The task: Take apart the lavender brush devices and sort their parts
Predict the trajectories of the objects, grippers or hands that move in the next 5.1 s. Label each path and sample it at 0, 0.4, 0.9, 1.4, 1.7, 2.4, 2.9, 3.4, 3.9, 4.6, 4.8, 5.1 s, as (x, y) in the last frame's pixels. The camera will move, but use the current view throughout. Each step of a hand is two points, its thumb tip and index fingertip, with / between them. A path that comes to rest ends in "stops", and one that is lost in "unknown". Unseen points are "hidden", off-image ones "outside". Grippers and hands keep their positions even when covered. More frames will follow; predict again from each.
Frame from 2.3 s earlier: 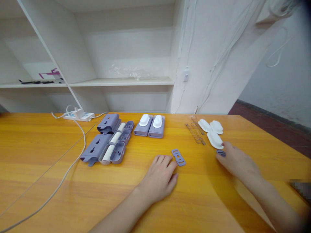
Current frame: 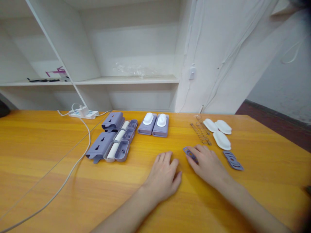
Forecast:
lavender slotted plate: (191, 155) (210, 182) (213, 177) (215, 173) (235, 157) (233, 157) stops
right hand: (191, 154)/(188, 152) (206, 161)/(200, 150) unknown

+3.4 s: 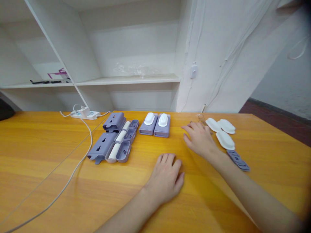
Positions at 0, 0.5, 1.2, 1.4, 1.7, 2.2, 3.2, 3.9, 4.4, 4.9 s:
lavender brush device body: (162, 128) (162, 128) (162, 128) (162, 128) (161, 129) (162, 130) (178, 145) stops
white oval brush head: (163, 120) (163, 120) (163, 120) (163, 120) (163, 120) (164, 122) (176, 136) stops
left hand: (183, 174)/(182, 167) (182, 174)/(181, 168) (182, 174)/(182, 167) (182, 174)/(181, 167) (182, 175)/(182, 168) (182, 174)/(182, 167) (175, 165)/(176, 146) (176, 164)/(174, 145) (176, 164)/(174, 145) (170, 157)/(172, 144)
right hand: (185, 134)/(182, 129) (170, 131)/(171, 127) (191, 130)/(193, 129) (175, 131)/(172, 126) (165, 136)/(162, 131) (160, 137)/(164, 130) (181, 158)/(181, 143) (188, 158)/(181, 142) (189, 159)/(181, 142) (186, 156)/(180, 142)

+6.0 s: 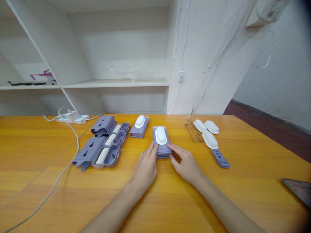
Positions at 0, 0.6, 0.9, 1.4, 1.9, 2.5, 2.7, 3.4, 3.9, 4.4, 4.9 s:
left hand: (154, 158)/(158, 144) (156, 156)/(159, 149) (160, 161)/(163, 154) (161, 161)/(163, 150) (162, 163)/(166, 149) stops
right hand: (172, 156)/(167, 145) (174, 152)/(172, 147) (175, 151)/(174, 151) (172, 153)/(174, 156) (174, 152)/(174, 150) (172, 151)/(175, 151) (171, 153)/(175, 155) (170, 154)/(172, 157) (170, 156)/(169, 158) (171, 155)/(170, 146) (171, 156)/(167, 146)

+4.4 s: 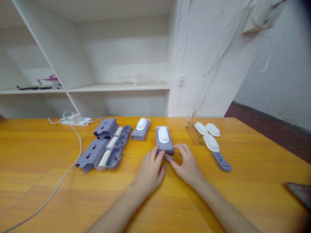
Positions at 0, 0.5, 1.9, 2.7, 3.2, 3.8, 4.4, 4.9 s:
lavender brush device body: (165, 142) (165, 143) (170, 156) (169, 159) (169, 158) (176, 148) (173, 159) (172, 163)
white oval brush head: (164, 135) (164, 135) (168, 149) (169, 153) (168, 152) (178, 143) (173, 152) (173, 159)
clear plastic cap: hidden hidden (154, 157) (151, 158) (149, 155) (149, 150) (150, 148) (150, 146)
white lint roller: hidden hidden (154, 157) (153, 158) (151, 155) (160, 141) (155, 155) (153, 164)
left hand: (162, 165)/(165, 152) (162, 166)/(167, 153) (166, 166)/(155, 144) (159, 172)/(158, 147) (157, 169)/(154, 146) (153, 156)/(148, 146) (164, 169)/(157, 145) (164, 176)/(155, 155)
right hand: (172, 157)/(171, 149) (172, 158)/(168, 148) (181, 156)/(176, 144) (171, 169)/(173, 143) (171, 166)/(173, 145) (176, 156)/(183, 137) (174, 168)/(177, 144) (175, 171)/(176, 148)

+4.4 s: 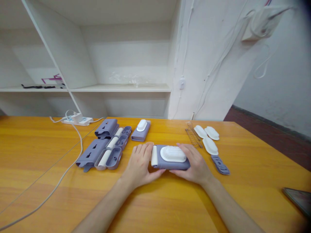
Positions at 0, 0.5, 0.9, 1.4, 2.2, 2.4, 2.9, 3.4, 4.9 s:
lavender brush device body: (173, 161) (171, 165) (172, 164) (175, 153) (176, 151) (176, 151) (176, 151) (175, 151) (172, 157)
white oval brush head: (173, 154) (172, 161) (173, 158) (178, 149) (180, 146) (180, 146) (179, 147) (179, 146) (173, 150)
clear plastic cap: (150, 149) (151, 146) (151, 146) (151, 146) (147, 146) (147, 145) (145, 149) (142, 145) (111, 141)
white lint roller: (155, 156) (153, 165) (151, 163) (148, 147) (146, 145) (147, 144) (145, 148) (143, 145) (112, 140)
left hand: (163, 170)/(157, 146) (164, 177)/(155, 156) (160, 179)/(150, 156) (152, 153)/(144, 144) (152, 156)/(150, 145) (149, 155)/(149, 143) (143, 156)/(144, 147) (141, 153)/(142, 144) (159, 165)/(159, 149)
right hand: (174, 169)/(177, 145) (174, 173)/(175, 150) (173, 173)/(176, 149) (175, 163)/(182, 142) (175, 159)/(184, 140) (175, 159)/(183, 140) (175, 160)/(183, 140) (175, 160)/(183, 141) (172, 165)/(176, 145)

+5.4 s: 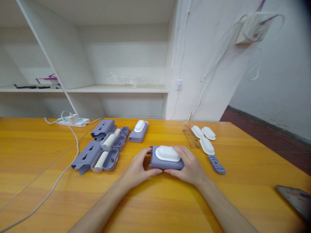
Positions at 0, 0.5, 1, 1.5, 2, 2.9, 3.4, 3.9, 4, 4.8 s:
lavender brush device body: (168, 160) (167, 159) (155, 159) (150, 177) (150, 173) (159, 153) (157, 152) (160, 154) (160, 154) (145, 145)
white oval brush head: (168, 153) (167, 154) (160, 154) (160, 167) (159, 166) (168, 153) (167, 154) (170, 156) (170, 157) (190, 139)
left hand: (160, 171)/(155, 150) (156, 161)/(151, 151) (149, 149)/(150, 145) (152, 149)/(163, 158) (152, 148)/(158, 150) (160, 152)/(163, 143) (159, 152)/(160, 142) (164, 158)/(160, 140) (165, 159)/(160, 141) (145, 145)/(143, 137)
right hand: (168, 170)/(171, 148) (168, 168)/(171, 148) (158, 168)/(164, 146) (155, 186)/(161, 148) (151, 207)/(159, 149) (156, 173)/(169, 140) (164, 158)/(169, 141) (167, 155)/(165, 146) (167, 156)/(166, 147) (187, 141)/(195, 132)

